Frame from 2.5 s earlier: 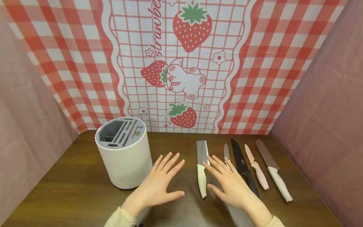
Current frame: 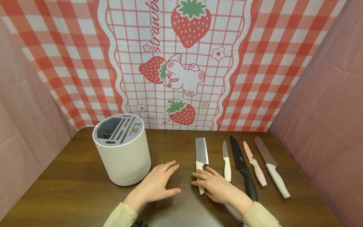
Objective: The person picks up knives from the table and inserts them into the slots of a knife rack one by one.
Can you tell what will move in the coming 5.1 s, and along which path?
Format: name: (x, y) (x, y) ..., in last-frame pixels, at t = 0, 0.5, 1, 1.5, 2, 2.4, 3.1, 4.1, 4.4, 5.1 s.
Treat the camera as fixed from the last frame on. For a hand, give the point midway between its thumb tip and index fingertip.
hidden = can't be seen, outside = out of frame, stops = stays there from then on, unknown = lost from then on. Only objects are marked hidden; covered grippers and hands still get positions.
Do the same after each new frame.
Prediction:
cream-handled cleaver knife: (200, 163) (200, 163) (200, 164) (200, 161) (200, 158) (199, 155) (199, 149) stops
right hand: (202, 186) (201, 187) (202, 188) (201, 185) (201, 178) (201, 172) (201, 158) (204, 149) stops

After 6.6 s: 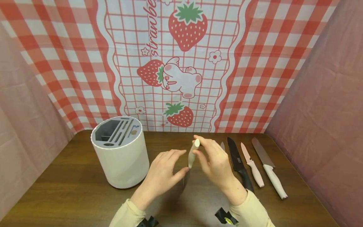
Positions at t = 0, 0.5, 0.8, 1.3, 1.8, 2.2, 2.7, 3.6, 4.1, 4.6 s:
cream-handled cleaver knife: (190, 165) (189, 170) (187, 171) (187, 174) (187, 177) (187, 177) (186, 177) (182, 175) (176, 170) (172, 163)
left hand: (191, 159) (193, 160) (193, 160) (193, 162) (194, 165) (194, 164) (193, 163) (188, 161) (181, 156) (178, 151)
right hand: (197, 143) (197, 142) (194, 144) (193, 146) (194, 148) (200, 149) (202, 152) (206, 150) (205, 151) (209, 160)

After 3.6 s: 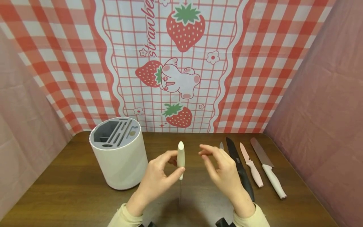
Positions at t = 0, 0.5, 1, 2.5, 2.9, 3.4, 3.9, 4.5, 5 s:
cream-handled cleaver knife: (181, 176) (175, 170) (171, 163) (146, 137) (137, 128) (121, 118) (107, 110) (91, 105) (79, 103)
left hand: (187, 161) (180, 156) (176, 151) (147, 125) (133, 115) (111, 103) (93, 95) (75, 91) (59, 90)
right hand: (205, 150) (203, 151) (208, 160) (226, 178) stops

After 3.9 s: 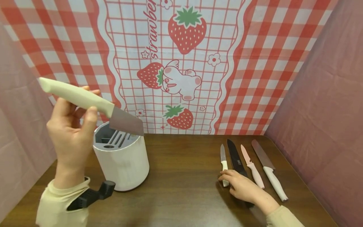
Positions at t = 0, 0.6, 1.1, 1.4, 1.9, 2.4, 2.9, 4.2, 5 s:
cream-handled cleaver knife: (109, 112) (94, 106) (82, 104) (82, 104) (86, 103) (94, 104) (102, 109) (116, 118) (120, 122)
left hand: (96, 97) (78, 93) (63, 91) (64, 91) (70, 89) (81, 91) (93, 95) (115, 106) (119, 111)

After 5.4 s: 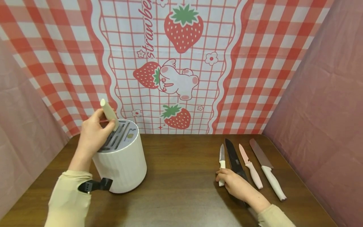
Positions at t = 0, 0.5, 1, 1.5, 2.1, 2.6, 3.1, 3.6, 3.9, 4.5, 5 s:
small cream-handled paring knife: (222, 163) (222, 162) (222, 162) (223, 159) (224, 157) (221, 162) (223, 155) (225, 153) (224, 157) (223, 161) (219, 165)
left hand: (117, 116) (116, 117) (115, 115) (108, 110) (99, 110) (110, 112) (129, 121) (138, 127) (144, 130) (155, 135) (163, 137)
right hand: (224, 180) (223, 180) (223, 180) (224, 174) (223, 168) (225, 161) (223, 154) (227, 147) (227, 144) (225, 145) (221, 146)

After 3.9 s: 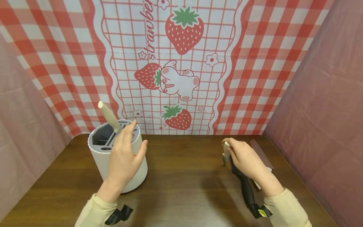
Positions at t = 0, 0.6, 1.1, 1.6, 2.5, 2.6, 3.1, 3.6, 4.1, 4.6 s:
small cream-handled paring knife: (225, 157) (223, 161) (220, 165) (214, 168) (201, 168) (200, 168) (194, 171) (188, 170) (189, 172) (186, 174)
left hand: (145, 131) (157, 135) (164, 138) (170, 142) (180, 150) (181, 152) (186, 154) (193, 157) (197, 160) (195, 161)
right hand: (228, 145) (226, 145) (221, 147) (217, 142) (206, 139) (204, 140) (200, 141) (194, 141) stops

